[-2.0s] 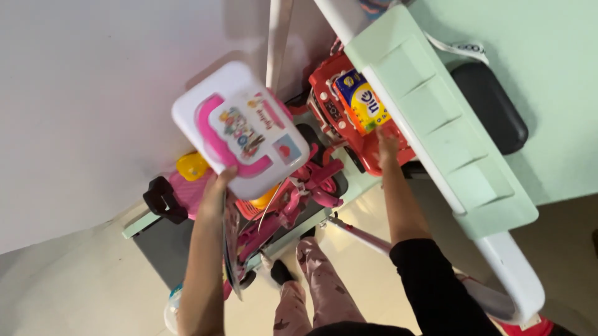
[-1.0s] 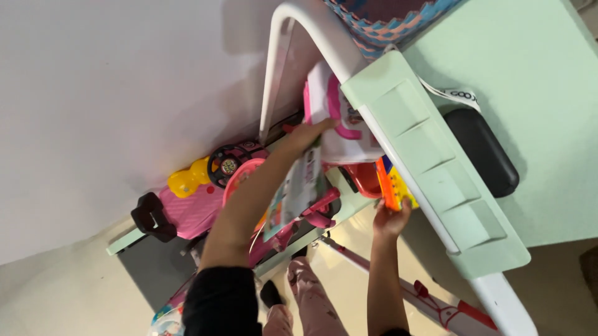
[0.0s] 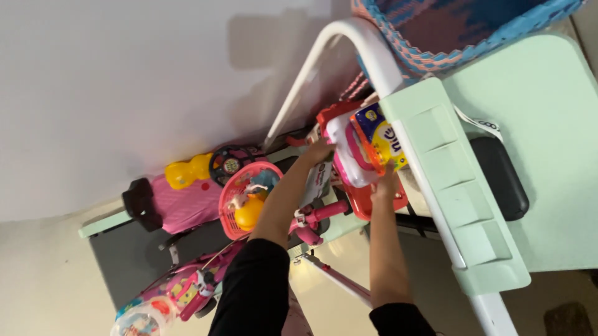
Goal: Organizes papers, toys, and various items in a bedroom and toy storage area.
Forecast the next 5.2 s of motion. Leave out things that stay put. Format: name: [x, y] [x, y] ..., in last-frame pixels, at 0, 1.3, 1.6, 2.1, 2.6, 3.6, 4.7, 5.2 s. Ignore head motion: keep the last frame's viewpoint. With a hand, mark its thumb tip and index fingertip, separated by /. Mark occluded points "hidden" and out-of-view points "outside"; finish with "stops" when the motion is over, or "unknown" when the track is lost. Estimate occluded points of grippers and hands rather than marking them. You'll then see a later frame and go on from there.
blue, yellow and orange tissue pack: [381, 138] [378, 109] stops
children's picture book: [318, 181] outside outside outside [183, 298] outside [155, 330] [154, 317]
clear plastic container: [143, 319] [130, 318] [134, 322] [93, 307] [366, 215] [367, 192] [369, 186] [369, 186]
pink children's bicycle with basket: [224, 259] [224, 259] [224, 259] [224, 259] [224, 259] [224, 259] [212, 251] [202, 247]
left hand: [339, 142]/[331, 135] outside outside outside [134, 285]/[146, 296] outside/[141, 335] [122, 317]/[133, 306] [132, 293]/[131, 294]
right hand: [394, 158]/[385, 163] [171, 330]/[154, 303] [171, 316]/[162, 310] [160, 305]/[159, 298] [368, 244]/[376, 242] [360, 204]/[381, 185] [169, 274]/[181, 252] [164, 266]/[180, 249]

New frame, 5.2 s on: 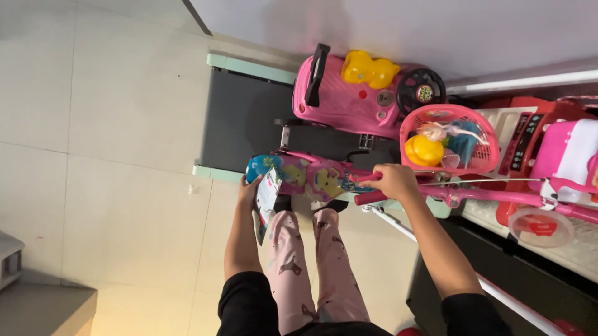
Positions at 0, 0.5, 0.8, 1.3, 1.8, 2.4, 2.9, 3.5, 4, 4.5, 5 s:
children's picture book: [265, 203] [262, 196] [267, 195] [277, 200] [276, 226] [223, 260] outside outside outside outside outside
pink children's bicycle with basket: [374, 183] [373, 184] [381, 184] [382, 188] [390, 183] [390, 183] [390, 183] hidden hidden hidden hidden
left hand: [262, 173]/[250, 170] [257, 166]/[248, 161] [257, 167]/[246, 160] [271, 178]/[277, 181] [234, 225]/[252, 228] [200, 281]/[200, 272] outside/[11, 328] outside outside outside outside
right hand: [361, 186]/[378, 179] [365, 174]/[383, 170] [374, 163]/[389, 158] [401, 185]/[416, 168] [400, 200]/[416, 185] [259, 265]/[259, 242] [3, 329]/outside outside outside outside unknown

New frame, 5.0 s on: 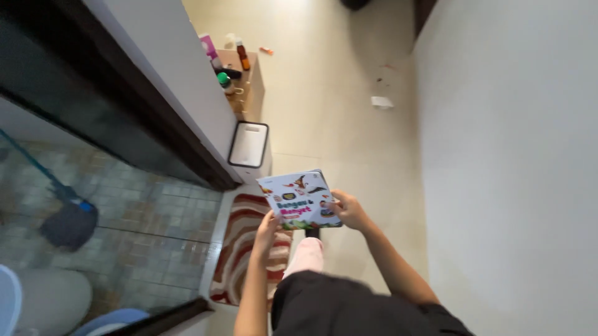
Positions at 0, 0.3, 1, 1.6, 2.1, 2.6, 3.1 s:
children's picture book: [301, 200] [344, 126] [294, 15] outside outside outside [122, 38]
left hand: [276, 219]/[271, 211] [320, 134]/[319, 134] [289, 37]/[288, 38] outside outside outside [137, 29]/[138, 32]
right hand: [327, 206]/[322, 199] [365, 132]/[364, 130] outside outside outside outside [129, 27]/[124, 30]

